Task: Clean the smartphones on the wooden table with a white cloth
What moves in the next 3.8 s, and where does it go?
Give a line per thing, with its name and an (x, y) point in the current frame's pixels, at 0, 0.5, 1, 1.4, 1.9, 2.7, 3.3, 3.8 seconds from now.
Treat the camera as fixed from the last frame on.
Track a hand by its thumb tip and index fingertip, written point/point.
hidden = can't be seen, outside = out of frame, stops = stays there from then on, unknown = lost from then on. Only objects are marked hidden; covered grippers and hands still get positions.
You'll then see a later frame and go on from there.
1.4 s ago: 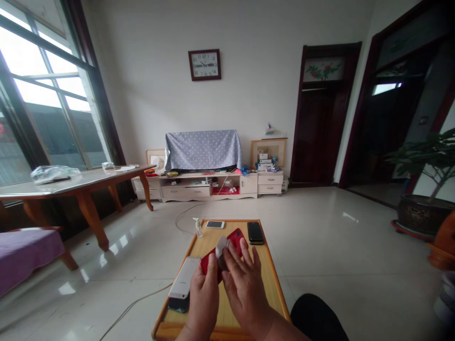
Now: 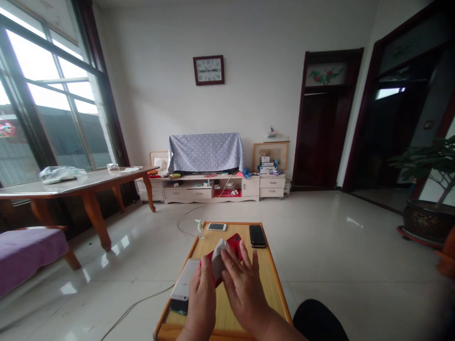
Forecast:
red smartphone: (221, 259) (218, 256) (229, 260) (238, 262) (243, 260) (234, 259) (233, 265) (237, 250)
white cloth: (218, 256) (229, 248) (230, 248) (252, 253) (259, 252) (236, 240) (233, 242) (224, 251)
right hand: (227, 275)/(222, 251) (234, 268)/(230, 245) (233, 264)/(232, 244) (246, 252)/(243, 256) (252, 251)/(249, 243) (238, 262)/(235, 241) (235, 261)/(231, 240) (231, 269)/(226, 248)

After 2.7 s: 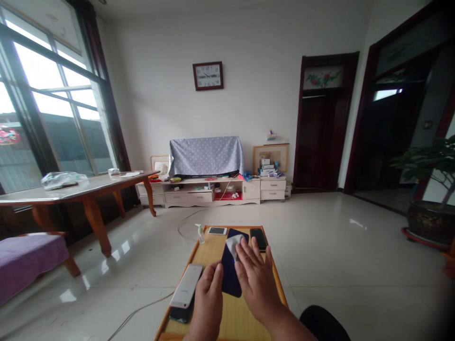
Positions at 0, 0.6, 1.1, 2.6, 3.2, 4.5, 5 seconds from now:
red smartphone: (233, 264) (232, 271) (236, 255) (226, 258) (228, 269) (224, 270) (229, 280)
white cloth: (235, 244) (232, 246) (222, 256) (231, 294) (245, 269) (246, 265) (252, 267)
left hand: (225, 265)/(227, 263) (225, 268)/(227, 265) (225, 269)/(227, 265) (215, 263)/(218, 265) (221, 265)/(223, 262) (216, 264)/(219, 263) (221, 271)/(227, 267)
right hand: (237, 267)/(233, 246) (234, 267)/(230, 245) (230, 275)/(225, 253) (231, 276)/(229, 285) (242, 246)/(237, 252) (240, 244)/(237, 249) (238, 245)/(240, 255)

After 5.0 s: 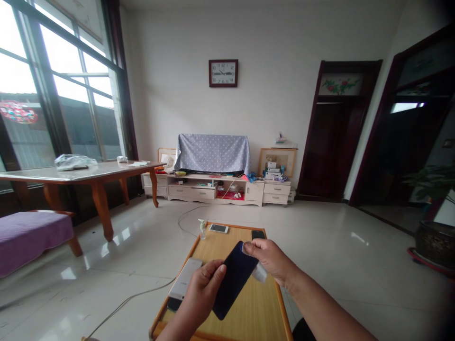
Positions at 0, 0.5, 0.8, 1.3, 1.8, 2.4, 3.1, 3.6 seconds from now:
red smartphone: (234, 278) (237, 284) (237, 286) (240, 288) (241, 299) (242, 274) (228, 265) (229, 259)
white cloth: (258, 268) (263, 274) (262, 275) (263, 281) (247, 265) (251, 251) (237, 242) (227, 245)
left hand: (227, 268)/(231, 265) (230, 273)/(232, 278) (230, 273)/(232, 279) (232, 274)/(234, 281) (236, 280)/(238, 289) (230, 269)/(234, 274) (225, 262)/(228, 261) (217, 260)/(222, 259)
right hand: (246, 245)/(246, 254) (246, 244)/(247, 258) (247, 246)/(248, 260) (247, 245)/(250, 262) (246, 267)/(249, 276) (257, 243)/(253, 251) (235, 266)/(234, 245) (228, 269)/(225, 247)

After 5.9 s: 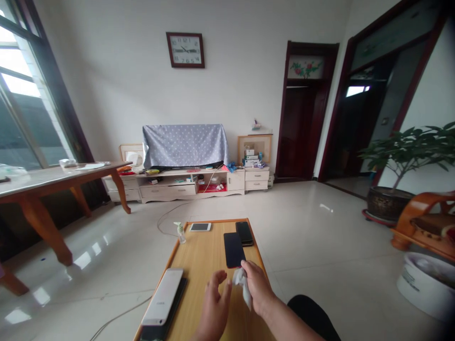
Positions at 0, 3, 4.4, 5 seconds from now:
red smartphone: (234, 249) (243, 232) stops
white cloth: (242, 285) (245, 254) hidden hidden
left hand: (231, 282)/(227, 276) (223, 289)/(224, 283) (219, 247)/(216, 242) (217, 231)/(212, 225)
right hand: (243, 261)/(247, 272) (245, 235)/(246, 244) (232, 260)/(234, 266) (231, 257)/(233, 263)

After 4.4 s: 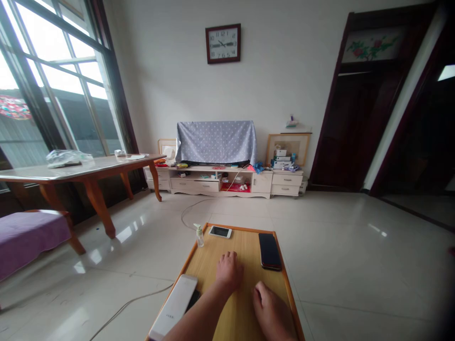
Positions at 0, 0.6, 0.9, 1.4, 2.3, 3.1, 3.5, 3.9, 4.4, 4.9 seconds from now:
white cloth: hidden hidden hidden hidden hidden (248, 332) (238, 327) (234, 332) (229, 340) (228, 339)
small white smartphone with black screen: (220, 232) (222, 229) (227, 243) (235, 297) (235, 327) (237, 336) (236, 332) (241, 332) (239, 337) outside
left hand: (240, 266)/(237, 258) (239, 243)/(233, 234) (240, 260)/(238, 257) (241, 327)/(243, 330) outside/(240, 336) outside/(236, 327) outside/(235, 327) outside/(233, 324) unknown
right hand: (256, 291)/(257, 300) (253, 283)/(256, 292) (254, 283)/(256, 294) (258, 289)/(260, 299) outside (258, 329)/(253, 323) outside outside/(232, 339) outside/(230, 339) outside/(225, 337)

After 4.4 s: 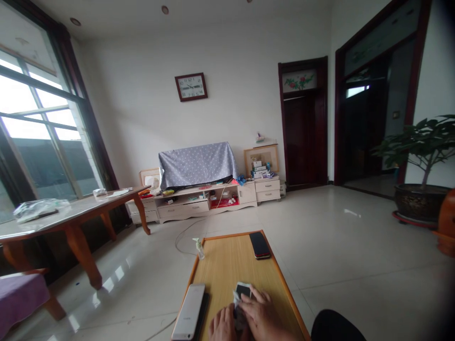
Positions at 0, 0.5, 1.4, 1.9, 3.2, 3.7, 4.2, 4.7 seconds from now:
white cloth: (237, 303) (235, 300) (239, 292) (240, 288) (229, 302) (232, 302) (229, 306) (234, 304)
small white smartphone with black screen: (243, 298) (242, 300) (240, 307) (239, 310) (246, 297) stops
right hand: (247, 311)/(237, 303) (241, 313)/(233, 300) (239, 309)/(237, 293) (240, 301)/(236, 291) (235, 311)/(226, 303) (238, 310)/(231, 300) (236, 319)/(226, 309) (239, 313)/(231, 305)

